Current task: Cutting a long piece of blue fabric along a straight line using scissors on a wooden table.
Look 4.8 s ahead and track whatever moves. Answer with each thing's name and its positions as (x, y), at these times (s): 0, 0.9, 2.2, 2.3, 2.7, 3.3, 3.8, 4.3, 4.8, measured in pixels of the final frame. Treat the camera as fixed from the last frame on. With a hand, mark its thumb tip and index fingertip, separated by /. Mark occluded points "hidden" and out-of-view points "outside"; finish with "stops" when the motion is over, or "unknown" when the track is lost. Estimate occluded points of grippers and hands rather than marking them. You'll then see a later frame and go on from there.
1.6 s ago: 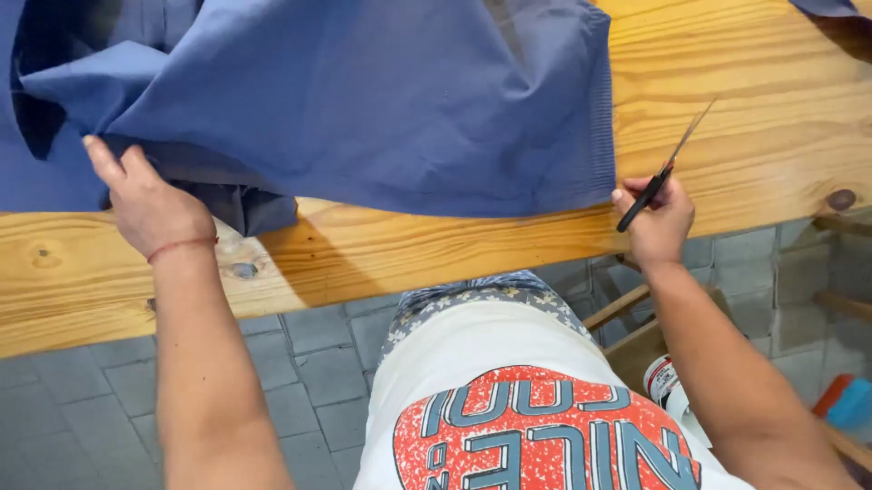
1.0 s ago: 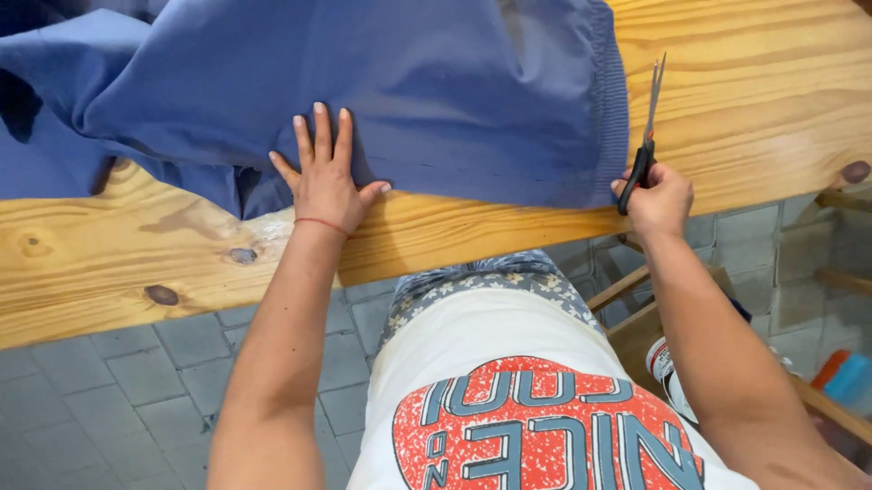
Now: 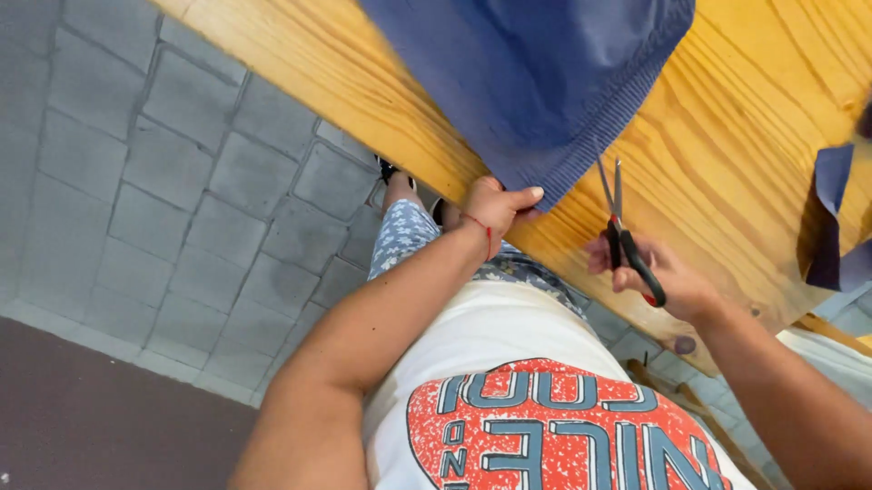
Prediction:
large blue fabric piece: (531, 68) (551, 93) (553, 87) (554, 87) (555, 84) (554, 77) (555, 58) (549, 45) (545, 44)
black and red scissors: (617, 229) (589, 233) (588, 230) (587, 230) (578, 224) (567, 213) (570, 214) (567, 210) (550, 193)
left hand: (547, 191)/(538, 181) (555, 203)/(548, 202) (553, 205)/(549, 204) (553, 205)/(549, 204) (556, 208)/(550, 207) (555, 207)/(550, 209) (554, 210)/(550, 209) (520, 154)/(511, 150) (520, 162)/(513, 156)
right hand: (602, 280)/(592, 249) (584, 278)/(593, 275) (586, 275)/(605, 274) (589, 273)/(609, 274) (572, 267)/(591, 271) (564, 255)/(582, 258) (564, 257)/(587, 259) (561, 255)/(583, 258) (543, 239)/(563, 242)

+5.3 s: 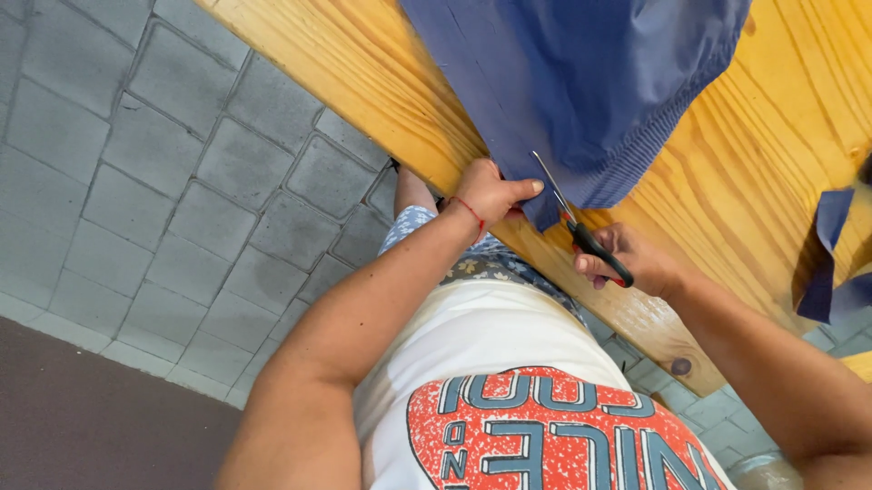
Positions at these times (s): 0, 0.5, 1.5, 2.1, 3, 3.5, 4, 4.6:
large blue fabric piece: (575, 73) (577, 70) (577, 64) (576, 54) (574, 48) (574, 43) (573, 36) (580, 34)
black and red scissors: (572, 225) (570, 225) (556, 205) (552, 189) (547, 186) (538, 166) (539, 167) (532, 147)
left hand: (549, 182)/(542, 177) (547, 184)/(538, 180) (544, 189)/(534, 185) (519, 149)/(511, 147) (520, 149)/(515, 148) (524, 151)/(517, 152) (527, 155)/(518, 153) (527, 159)/(518, 156)
right hand: (564, 268)/(584, 273) (559, 268)/(581, 276) (543, 250)/(566, 260) (542, 234)/(560, 245) (537, 233)/(559, 243) (533, 212)/(549, 221) (531, 216)/(549, 225) (522, 189)/(536, 207)

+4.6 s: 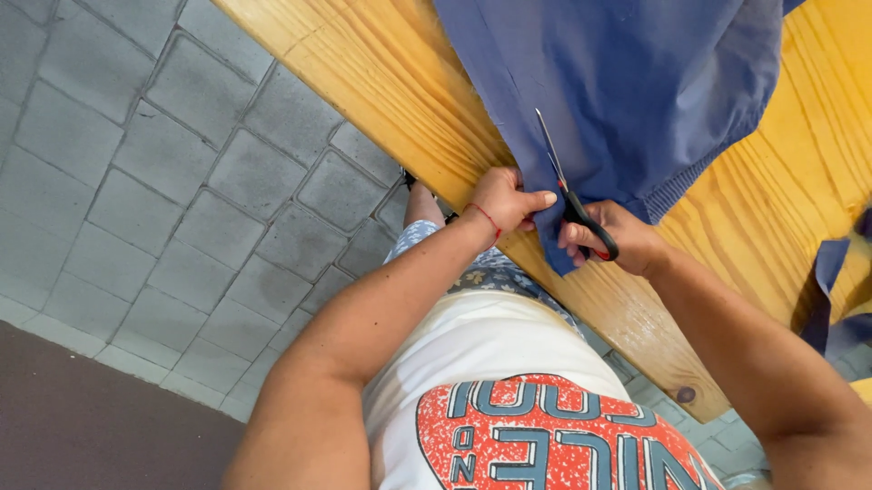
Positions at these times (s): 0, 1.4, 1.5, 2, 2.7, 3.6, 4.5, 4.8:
large blue fabric piece: (613, 88) (615, 73) (614, 71) (618, 63) (617, 45) (613, 29) (613, 25) (613, 19)
black and red scissors: (565, 189) (562, 187) (560, 176) (556, 169) (556, 163) (547, 145) (540, 129) (542, 129)
left hand: (556, 198)/(546, 194) (532, 139)/(523, 143) (533, 140)/(524, 143) (536, 142)/(528, 144) (517, 104)/(506, 109) (526, 113)/(519, 112) stops
right hand: (555, 229)/(565, 245) (554, 234)/(569, 243) (554, 222)/(568, 237) (549, 217)/(563, 228) (547, 208)/(559, 220) (540, 192)/(558, 204) (533, 174)/(550, 191) (533, 179)/(550, 190)

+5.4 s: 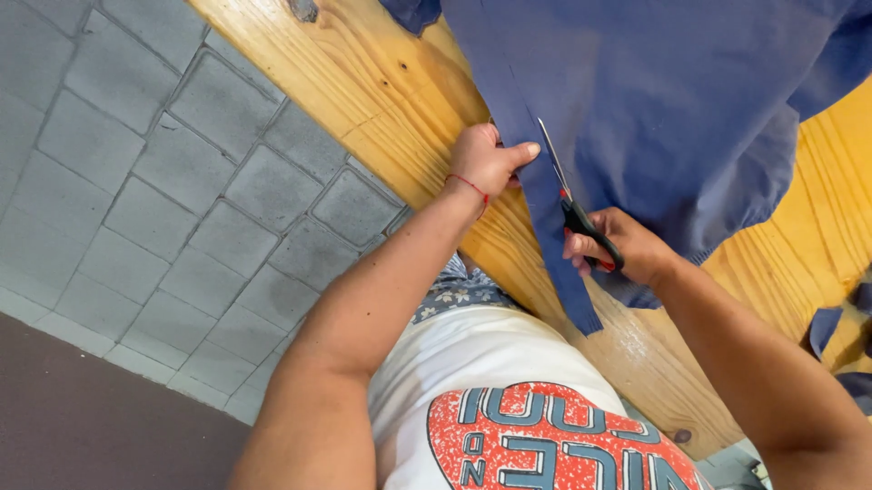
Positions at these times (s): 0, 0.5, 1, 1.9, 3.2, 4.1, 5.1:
large blue fabric piece: (640, 109) (642, 101) (644, 97) (642, 88) (641, 70) (640, 62) (641, 51)
black and red scissors: (567, 199) (563, 186) (559, 177) (554, 165) (549, 149) (542, 126) (537, 109)
left hand: (535, 146)/(525, 146) (542, 148)/(534, 145) (544, 150)/(537, 146) (533, 117)/(523, 119) (526, 101)/(520, 101) (532, 95)/(520, 98) (518, 73)/(510, 68)
right hand: (559, 243)/(573, 255) (552, 233)/(567, 244) (546, 222)/(567, 239) (541, 214)/(560, 229) (538, 199)/(558, 213) (524, 177)/(549, 196) (525, 155)/(541, 175)

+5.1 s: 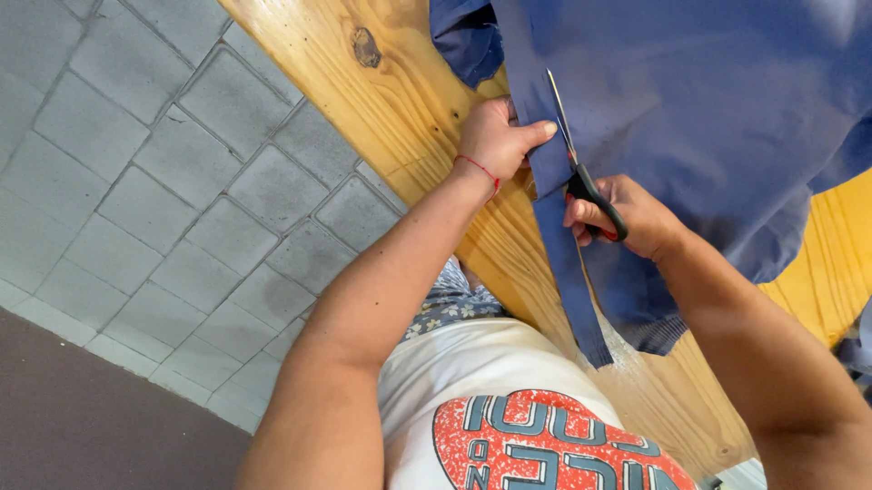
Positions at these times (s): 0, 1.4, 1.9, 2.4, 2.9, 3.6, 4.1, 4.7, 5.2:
large blue fabric piece: (679, 120) (679, 112) (680, 111) (682, 105) (684, 104) (685, 101) stops
black and red scissors: (575, 162) (571, 142) (572, 144) (573, 148) (575, 131) (576, 129) (575, 121) (573, 109) (575, 109)
left hand: (558, 125)/(549, 117) (564, 135)/(555, 122) (563, 127)/(550, 116) (549, 92)/(539, 101) (556, 99)/(551, 103) (559, 98)/(550, 103) (561, 102)/(558, 96) (564, 105)/(551, 104) (569, 104)/(553, 104)
right hand: (560, 206)/(571, 222) (551, 193)/(569, 214) (549, 193)/(569, 216) (559, 198)/(573, 216) (568, 185)/(568, 203) (564, 182)/(577, 200) (563, 177)/(570, 197) (552, 163)/(571, 186) (556, 163)/(576, 182)

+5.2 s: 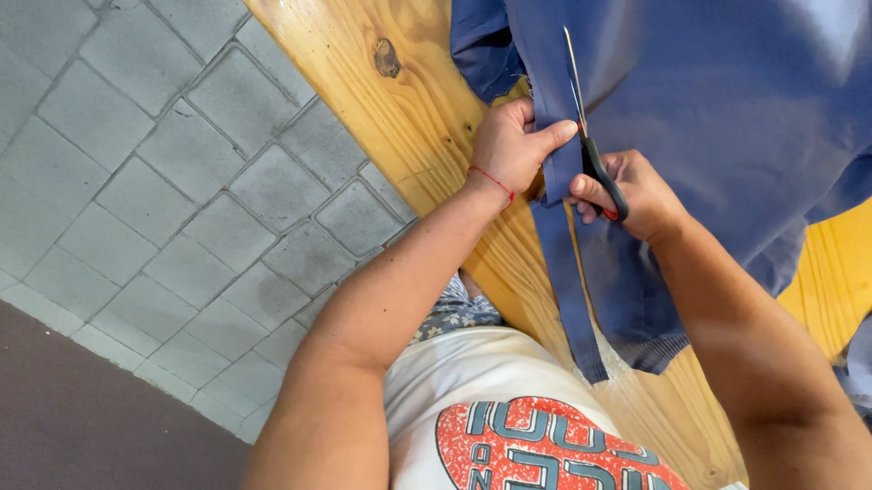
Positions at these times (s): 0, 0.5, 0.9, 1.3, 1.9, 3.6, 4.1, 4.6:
large blue fabric piece: (692, 122) (695, 120) (697, 130) (714, 184) (711, 235) (635, 221) (655, 228) (699, 238)
black and red scissors: (585, 129) (587, 129) (636, 230) (623, 310) (735, 410) hidden hidden hidden
left hand: (580, 124)/(564, 123) (578, 127)/(563, 125) (561, 124)/(546, 120) (579, 170)/(553, 162) (584, 318)/(575, 305) (544, 247)/(597, 212) (546, 295)/(578, 229) (544, 265)/(557, 190)
right hand: (564, 180)/(582, 199) (567, 182)/(587, 200) (593, 276)/(617, 262) (597, 310)/(654, 297) (714, 417)/(745, 405) unknown

